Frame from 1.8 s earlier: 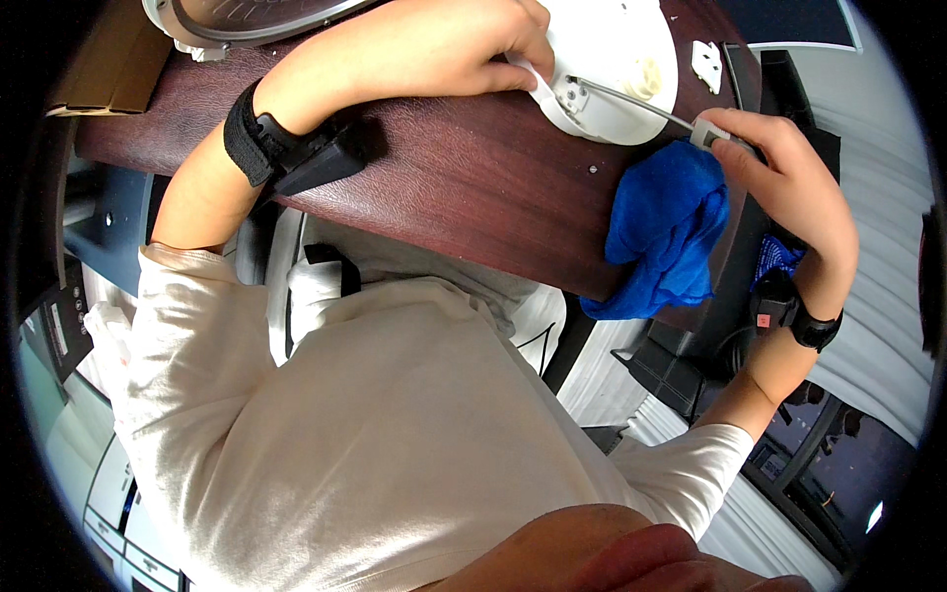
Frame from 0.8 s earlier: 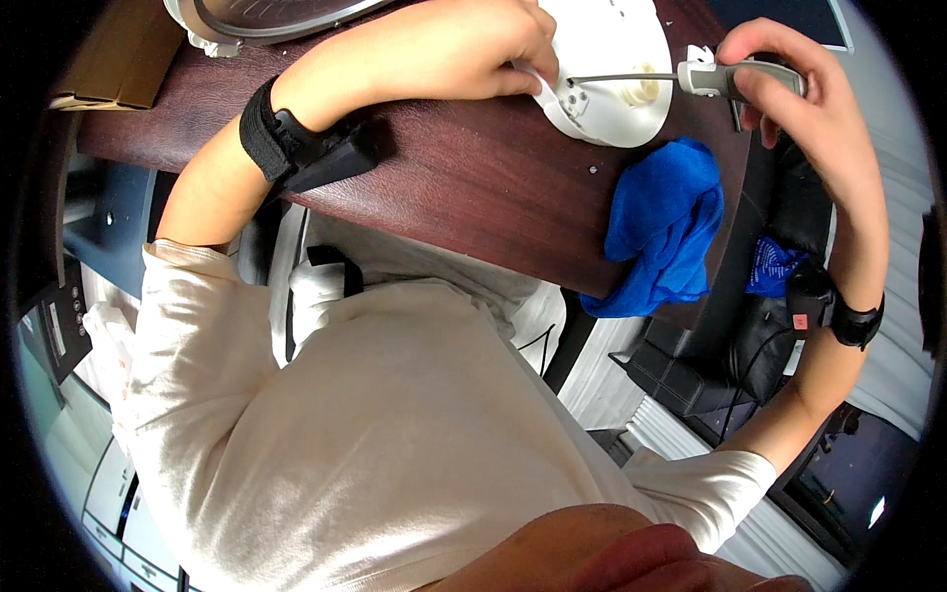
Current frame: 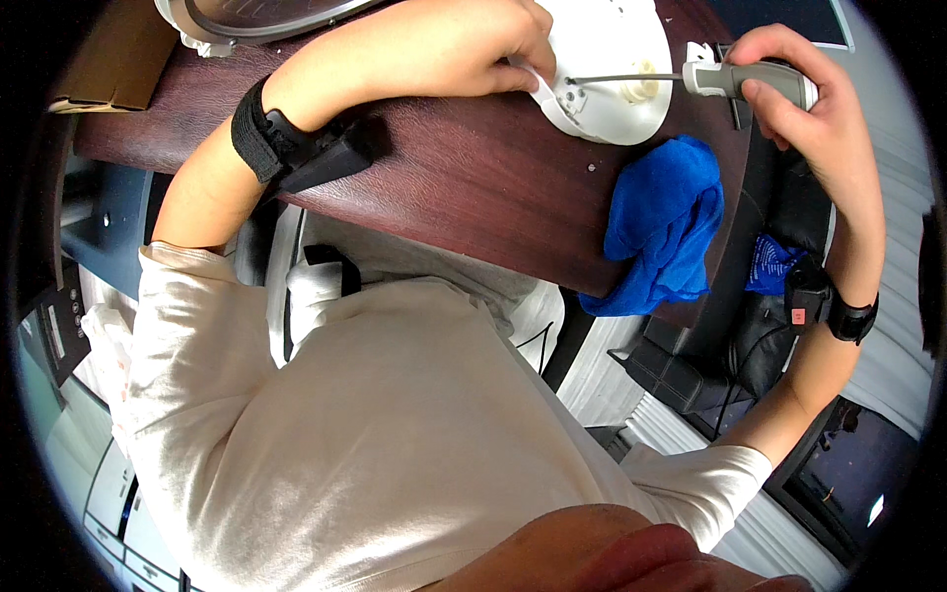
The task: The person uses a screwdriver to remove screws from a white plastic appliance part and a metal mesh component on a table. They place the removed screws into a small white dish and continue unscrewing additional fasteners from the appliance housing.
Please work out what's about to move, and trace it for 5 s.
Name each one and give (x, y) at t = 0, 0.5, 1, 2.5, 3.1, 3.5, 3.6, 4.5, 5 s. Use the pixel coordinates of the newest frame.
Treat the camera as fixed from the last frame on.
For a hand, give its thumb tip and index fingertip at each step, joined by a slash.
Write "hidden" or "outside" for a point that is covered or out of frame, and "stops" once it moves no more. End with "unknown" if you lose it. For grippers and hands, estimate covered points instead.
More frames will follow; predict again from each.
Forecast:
gray and white screwdriver: (691, 78) (687, 72) (691, 76) (683, 65) (682, 69) (679, 73) (675, 77) (660, 120) (601, 140)
white plastic appliance lid: (602, 62) (601, 63) (603, 63) (609, 68) (600, 68) (587, 54) (591, 53) (608, 21) (605, 20)
small metal screw: (568, 80) (569, 79) (572, 82) (575, 79) (560, 79) (548, 71) (546, 70) (569, 43) (559, 33)
left hand: (532, 85)/(543, 73) (533, 85)/(544, 73) (533, 84)/(544, 73) (524, 85)/(538, 68) (533, 88)/(536, 69) (542, 8)/outside (536, 4)/outside outside outside
right hand: (750, 85)/(736, 68) (748, 82)/(736, 62) (749, 81)/(737, 58) (733, 111)/(748, 63) (736, 109)/(773, 72) (730, 101)/(722, 46) (725, 108)/(721, 54) (676, 157)/(702, 153) (593, 175)/(623, 187)

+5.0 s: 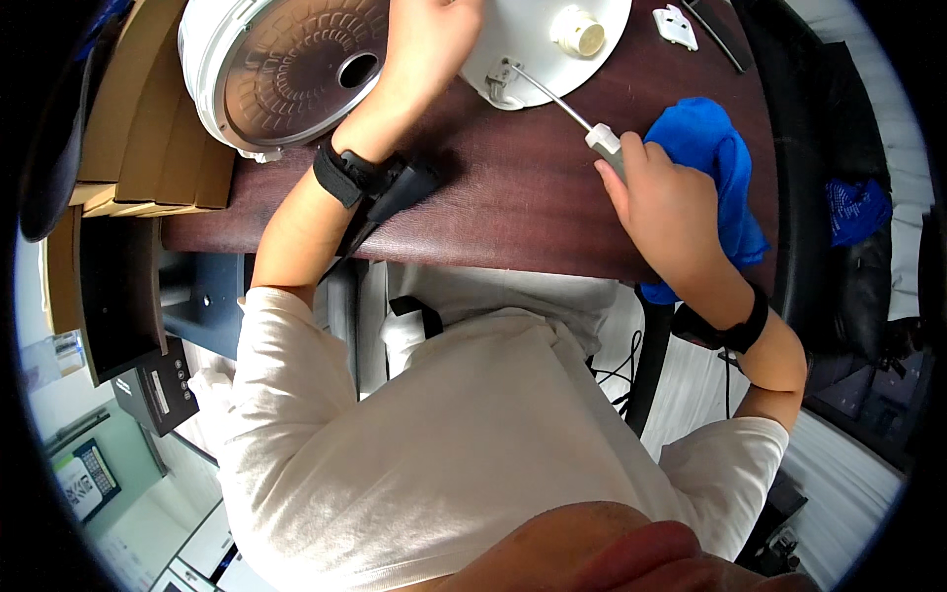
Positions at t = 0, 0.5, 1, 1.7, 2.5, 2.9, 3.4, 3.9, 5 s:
gray and white screwdriver: (595, 135) (588, 142) (573, 136) (577, 119) (561, 110) (564, 113) (575, 100) (561, 117) (563, 118)
white plastic appliance lid: (543, 33) (547, 35) (536, 27) (525, 27) (520, 21) (518, 19) (518, 20) (517, 24) (516, 28)
small metal screw: (506, 62) (507, 61) (502, 53) (495, 49) (482, 46) stops
right hand: (601, 168)/(631, 168) (586, 172)/(616, 175) (569, 164)/(594, 172) (608, 115)/(577, 144) (566, 131)/(582, 119) (601, 127)/(573, 120) (603, 123)/(582, 110) (596, 136)/(574, 122) (597, 139)/(571, 126)

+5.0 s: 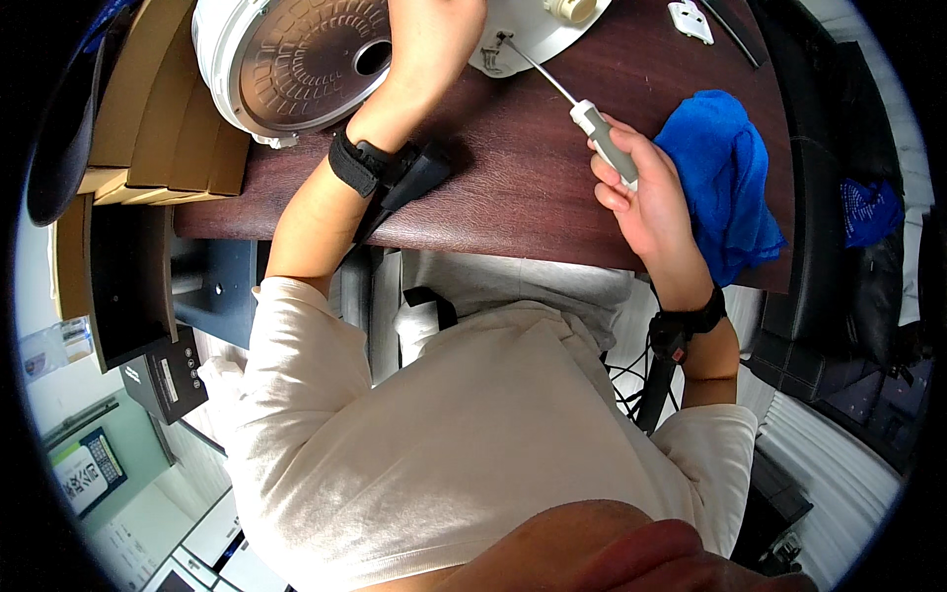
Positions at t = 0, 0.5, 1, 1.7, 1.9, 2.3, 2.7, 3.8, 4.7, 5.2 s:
gray and white screwdriver: (580, 108) (586, 99) (589, 90) (594, 73) (594, 77) (583, 73) (584, 70) (577, 83) (579, 88) (580, 94)
white plastic appliance lid: (533, 16) (531, 19) (527, 14) (517, 36) (518, 35) (511, 27) (513, 21) (517, 9) stops
right hand: (615, 129)/(588, 116) (601, 130)/(601, 104) (644, 110)/(618, 97) (645, 99)/(647, 83) (652, 98)/(645, 87) (624, 114)/(638, 84) (633, 100)/(640, 78) (639, 95)/(622, 96) (621, 111)/(598, 103) (623, 115)/(600, 110)

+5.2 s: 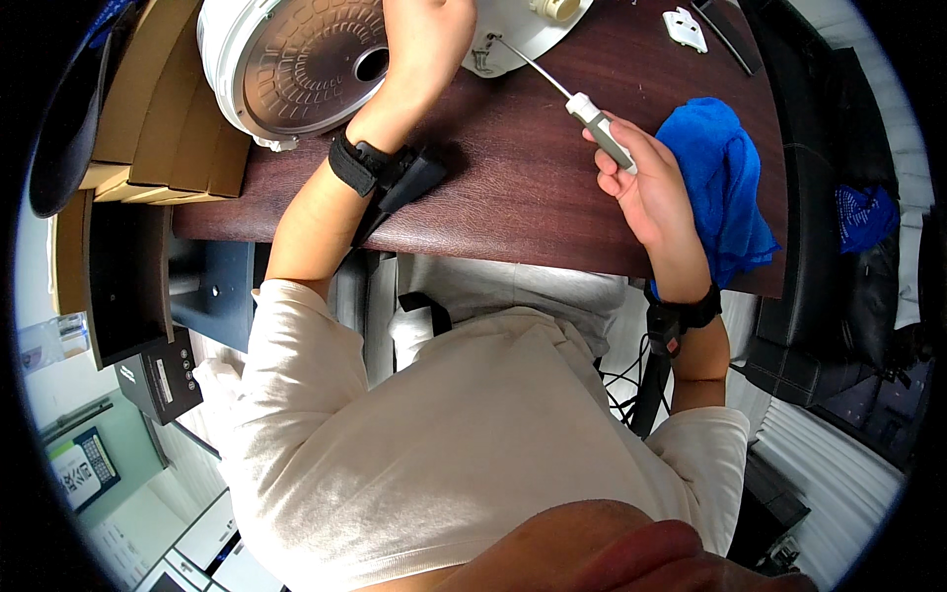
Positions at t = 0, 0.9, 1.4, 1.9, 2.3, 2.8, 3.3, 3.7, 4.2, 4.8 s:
gray and white screwdriver: (574, 102) (574, 105) (572, 105) (570, 105) (597, 95) (610, 81) (535, 40) (531, 36) (533, 40) (661, 96)
white plastic appliance lid: (519, 18) (520, 19) (521, 19) (520, 18) (521, 20) (522, 18) (517, 6) (518, 5) (515, 5) (517, 40)
small metal screw: (491, 36) (492, 37) (492, 37) (491, 36) hidden hidden hidden hidden hidden (623, 101)
right hand: (616, 123)/(593, 118) (617, 123)/(591, 128) (619, 122)/(591, 127) (610, 127)/(589, 122) (612, 135)/(626, 109) (568, 70)/(548, 76) (496, 36)/(490, 44) (491, 34)/(489, 41) (491, 42)/(498, 45) (636, 107)/(639, 112)

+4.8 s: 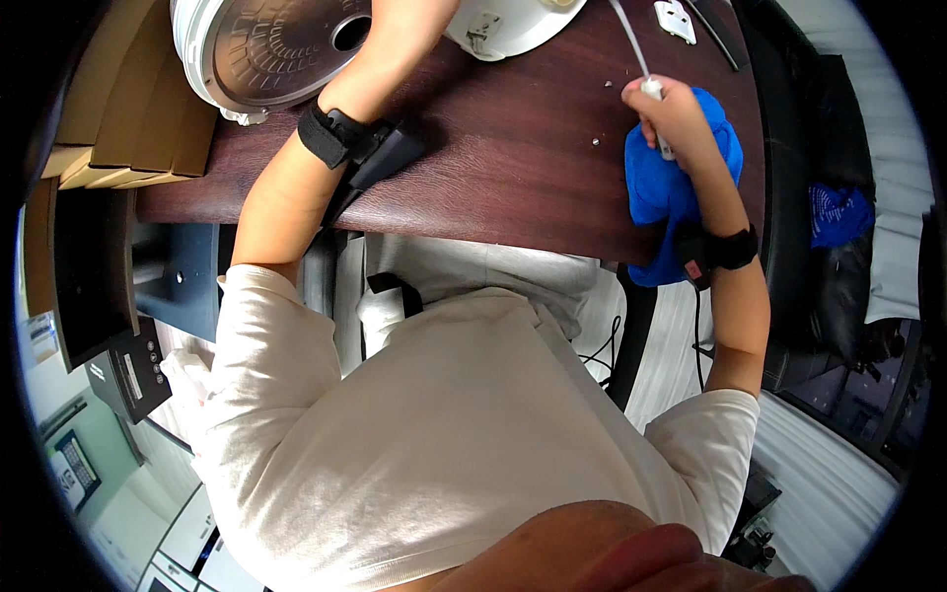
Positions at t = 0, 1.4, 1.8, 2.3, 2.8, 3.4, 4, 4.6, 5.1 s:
gray and white screwdriver: (648, 83) (629, 47) (628, 53) (616, 55) (617, 51) (628, 48) (622, 62) stops
white plastic appliance lid: (512, 15) (553, 38) (557, 30) stops
small metal screw: (608, 84) (593, 56) (596, 62) (593, 60) (588, 45) outside outside stops
left hand: outside outside (565, 37)/(571, 11) (580, 65)/(587, 51) (583, 52)/(578, 48) outside outside outside outside
right hand: (621, 92)/(624, 97) (591, 40)/(591, 62) (599, 41)/(584, 60) (601, 41)/(569, 61) (604, 38)/(576, 70) (620, 74)/(622, 39) (626, 86)/(620, 53) stops

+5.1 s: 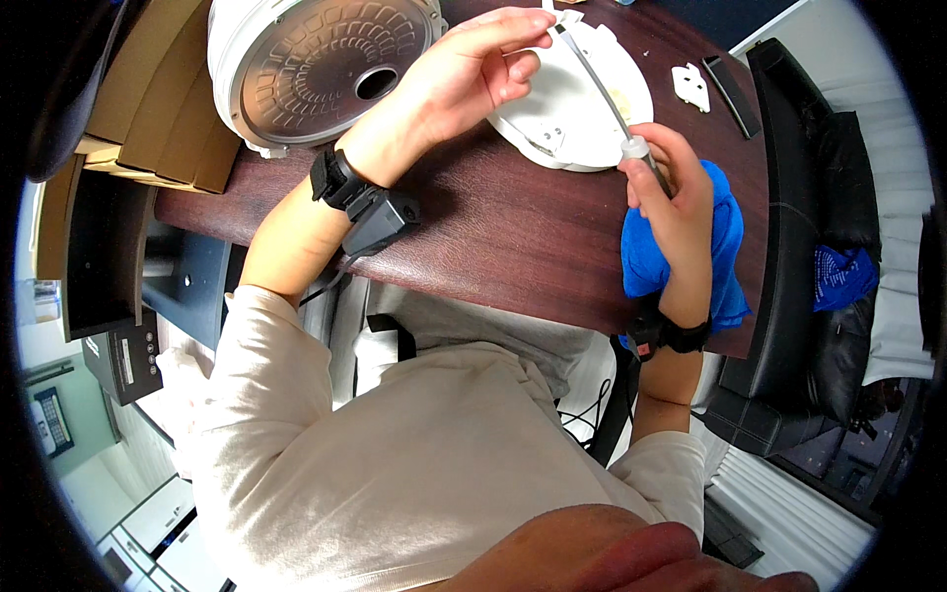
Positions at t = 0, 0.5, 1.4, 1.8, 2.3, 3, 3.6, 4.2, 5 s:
gray and white screwdriver: (629, 138) (627, 141) (624, 139) (623, 139) (617, 143) (614, 138) (614, 134) (649, 158) (651, 184)
small metal screw: (553, 21) (532, 15) (545, 27) (546, 30) (544, 30) (545, 24) (546, 20) (583, 60) (562, 132)
left hand: (522, 17)/(547, 21) (495, 9)/(525, 9) (519, 17)/(543, 22) (520, 17)/(542, 25) (522, 19)/(544, 27) (522, 17)/(542, 25) (528, 20)/(547, 36) (515, 48)/(498, 7) (518, 61)/(528, 47)
right hand: (624, 164)/(628, 131) (619, 166)/(626, 134) (615, 164)/(630, 134) (613, 163)/(628, 134) (609, 170)/(615, 139) (604, 159)/(615, 133) (600, 159)/(616, 128) (646, 182)/(652, 153) (657, 208)/(661, 177)

